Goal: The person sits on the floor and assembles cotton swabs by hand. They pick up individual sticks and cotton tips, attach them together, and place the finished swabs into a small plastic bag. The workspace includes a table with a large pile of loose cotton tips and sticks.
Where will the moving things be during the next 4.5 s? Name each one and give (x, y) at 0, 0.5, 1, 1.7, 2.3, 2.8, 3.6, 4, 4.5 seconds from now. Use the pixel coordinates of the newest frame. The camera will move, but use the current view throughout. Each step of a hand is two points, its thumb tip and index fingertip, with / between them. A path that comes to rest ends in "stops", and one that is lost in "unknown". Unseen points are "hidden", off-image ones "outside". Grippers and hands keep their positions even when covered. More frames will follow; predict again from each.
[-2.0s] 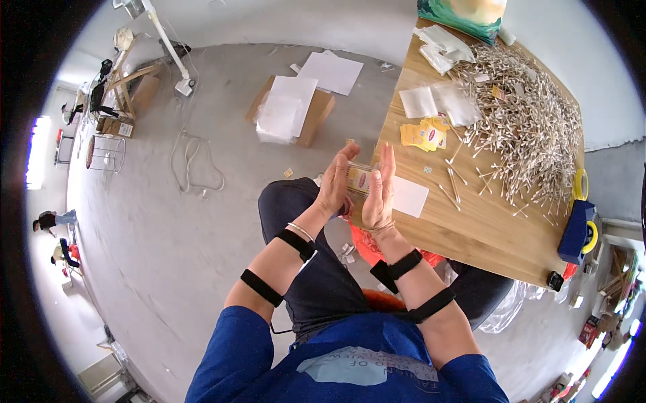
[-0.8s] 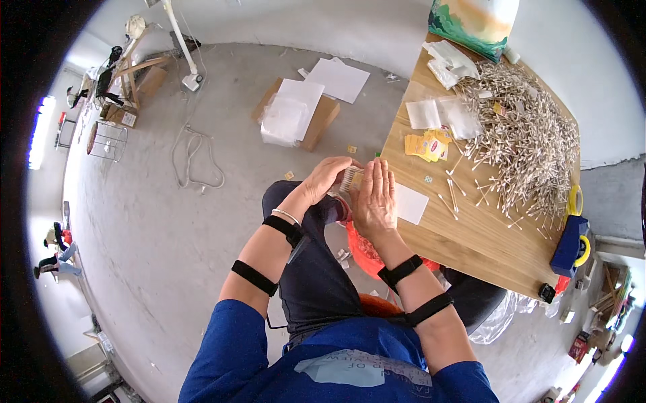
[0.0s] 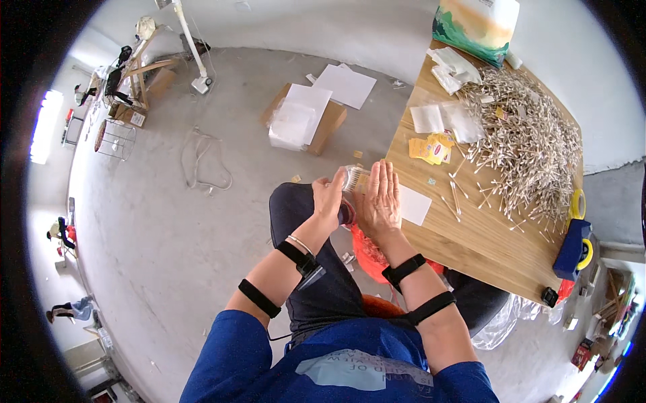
left hand: (340, 169)/(337, 179) (357, 170)/(343, 166) (362, 171)/(345, 165) (355, 187)/(356, 189) (364, 176)/(368, 173) (356, 189)/(358, 189) (365, 181)/(364, 179) (354, 185)/(357, 187) (361, 180)/(360, 180)

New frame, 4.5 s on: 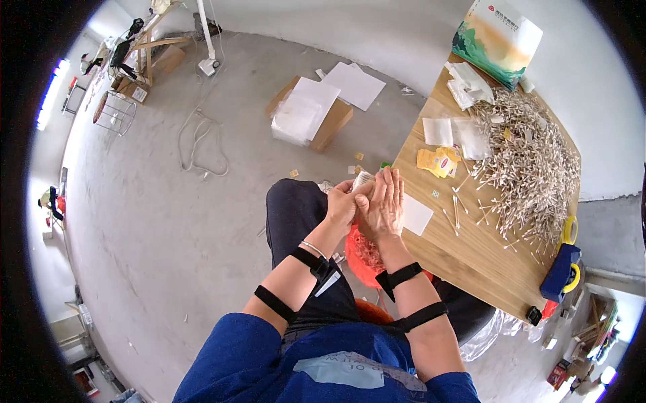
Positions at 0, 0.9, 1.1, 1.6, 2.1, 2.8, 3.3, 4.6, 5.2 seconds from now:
small clear plastic bag of cotton swabs with yellow label: (365, 183) (378, 190) (380, 193) (369, 188) (368, 185) (369, 188) (423, 226) (460, 276) (459, 276)
left hand: (368, 184)/(365, 184) (376, 179)/(369, 182) (375, 178)/(367, 178) (366, 170)/(358, 172) (363, 164)/(354, 166) (364, 170)/(359, 170) (424, 196)/(421, 206) (460, 297)/(469, 286) (471, 294)/(474, 277)
right hand: (356, 194)/(382, 172) (385, 191)/(408, 171) (405, 198)/(417, 180) (385, 191)/(400, 173) (392, 191)/(405, 176) (418, 174)/(378, 159) (463, 220)/(428, 201) (526, 297)/(474, 240) (499, 281)/(489, 240)

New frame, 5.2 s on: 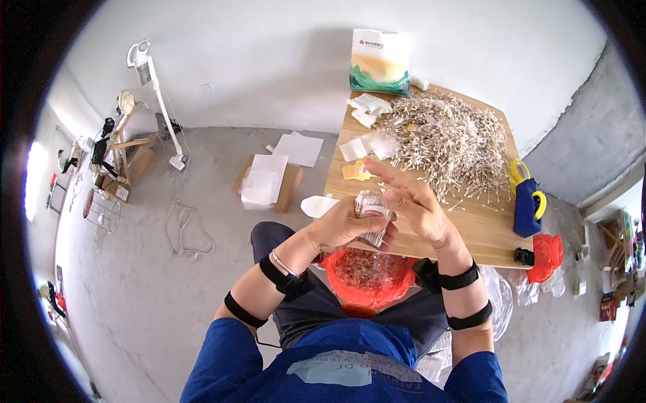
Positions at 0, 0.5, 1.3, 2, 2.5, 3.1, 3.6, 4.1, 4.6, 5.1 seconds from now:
small clear plastic bag of cotton swabs with yellow label: (372, 216) (368, 213) (368, 207) (367, 207) (363, 202) (371, 204) (373, 208) (374, 219) (376, 230) (380, 229)
left hand: (386, 222)/(392, 216) (383, 226)/(388, 214) (386, 221)/(384, 215) (376, 214)/(371, 203) (373, 217)/(372, 210) (382, 222)/(386, 213) (385, 223)/(388, 202) (376, 225)/(377, 215) (380, 233)/(379, 226) (379, 225)/(380, 228)
right hand: (385, 192)/(369, 175) (381, 207)/(385, 200) (382, 202)/(385, 191) (377, 203)/(383, 200) (398, 185)/(403, 176) (388, 205)/(396, 195) (385, 210)/(384, 197) (386, 219)/(385, 215) (384, 234)/(383, 225) (385, 229)/(385, 228)

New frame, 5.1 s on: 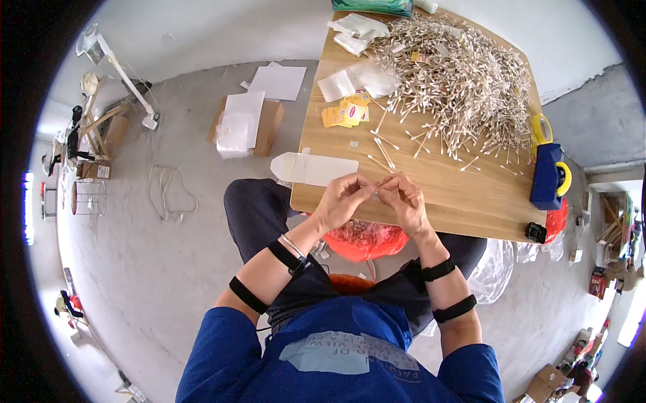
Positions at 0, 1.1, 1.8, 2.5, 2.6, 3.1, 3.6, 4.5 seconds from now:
left hand: (373, 190)/(374, 191) (374, 194)/(373, 186) (365, 200)/(374, 190) (376, 186)/(374, 177) (375, 185)/(373, 178) (366, 183)/(363, 177) (368, 187)/(365, 176) (372, 192)/(374, 176)
right hand: (380, 194)/(381, 192) (384, 193)/(386, 189) (387, 204)/(383, 190) (381, 186)/(383, 177) (382, 188)/(383, 179) (384, 186)/(386, 181) (387, 184)/(390, 180) (380, 193)/(385, 175)

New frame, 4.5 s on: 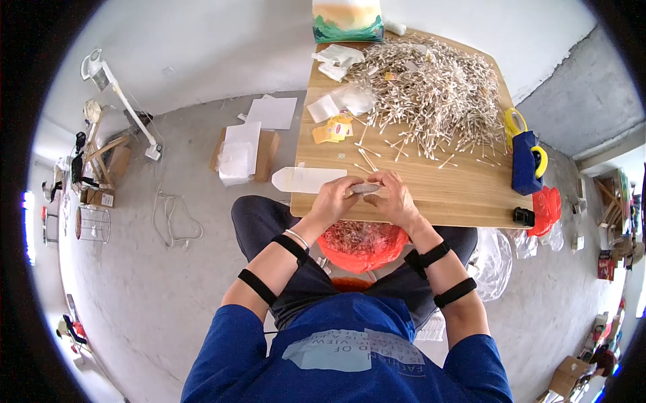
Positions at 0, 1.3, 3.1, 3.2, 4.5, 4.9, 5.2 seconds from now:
small clear plastic bag of cotton swabs with yellow label: (364, 188) (362, 187) (357, 188) (357, 189) (363, 204) stops
left hand: (361, 196)/(361, 181) (359, 192)/(355, 183) (363, 192)/(361, 180) (363, 191)/(361, 180) (358, 203)/(363, 201) stops
right hand: (368, 197)/(370, 179) (365, 192)/(363, 182) (368, 191)/(368, 182) (368, 191)/(368, 182) (366, 204)/(367, 201) stops

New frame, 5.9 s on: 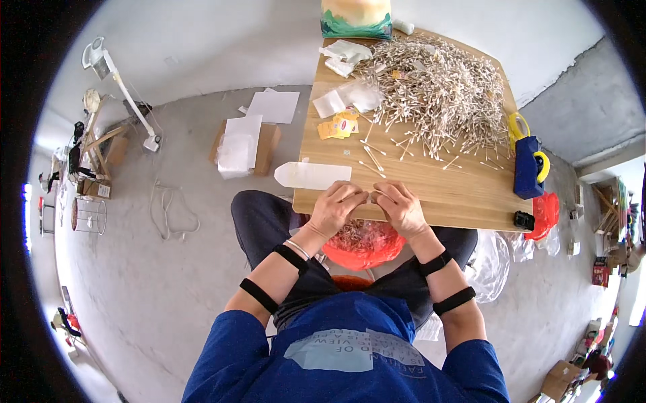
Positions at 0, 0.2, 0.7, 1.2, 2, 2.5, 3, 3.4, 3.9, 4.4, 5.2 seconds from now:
small clear plastic bag of cotton swabs with yellow label: (369, 198) (370, 199) (369, 198) (371, 188) (367, 190) (366, 188) (369, 190) (371, 186) (369, 189) stops
left hand: (358, 204)/(366, 195) (358, 207)/(367, 197) (356, 211)/(367, 197) (360, 202)/(369, 187) (368, 195)/(368, 184) (368, 188)/(366, 184) (364, 188)/(363, 187) (367, 184)/(367, 183) (362, 184)/(366, 183) (365, 185)/(366, 186) (370, 194)/(368, 185)
right hand: (380, 203)/(377, 196) (381, 207)/(376, 195) (379, 208)/(372, 194) (382, 202)/(376, 184) (377, 195)/(376, 186) (373, 190)/(373, 184) stops

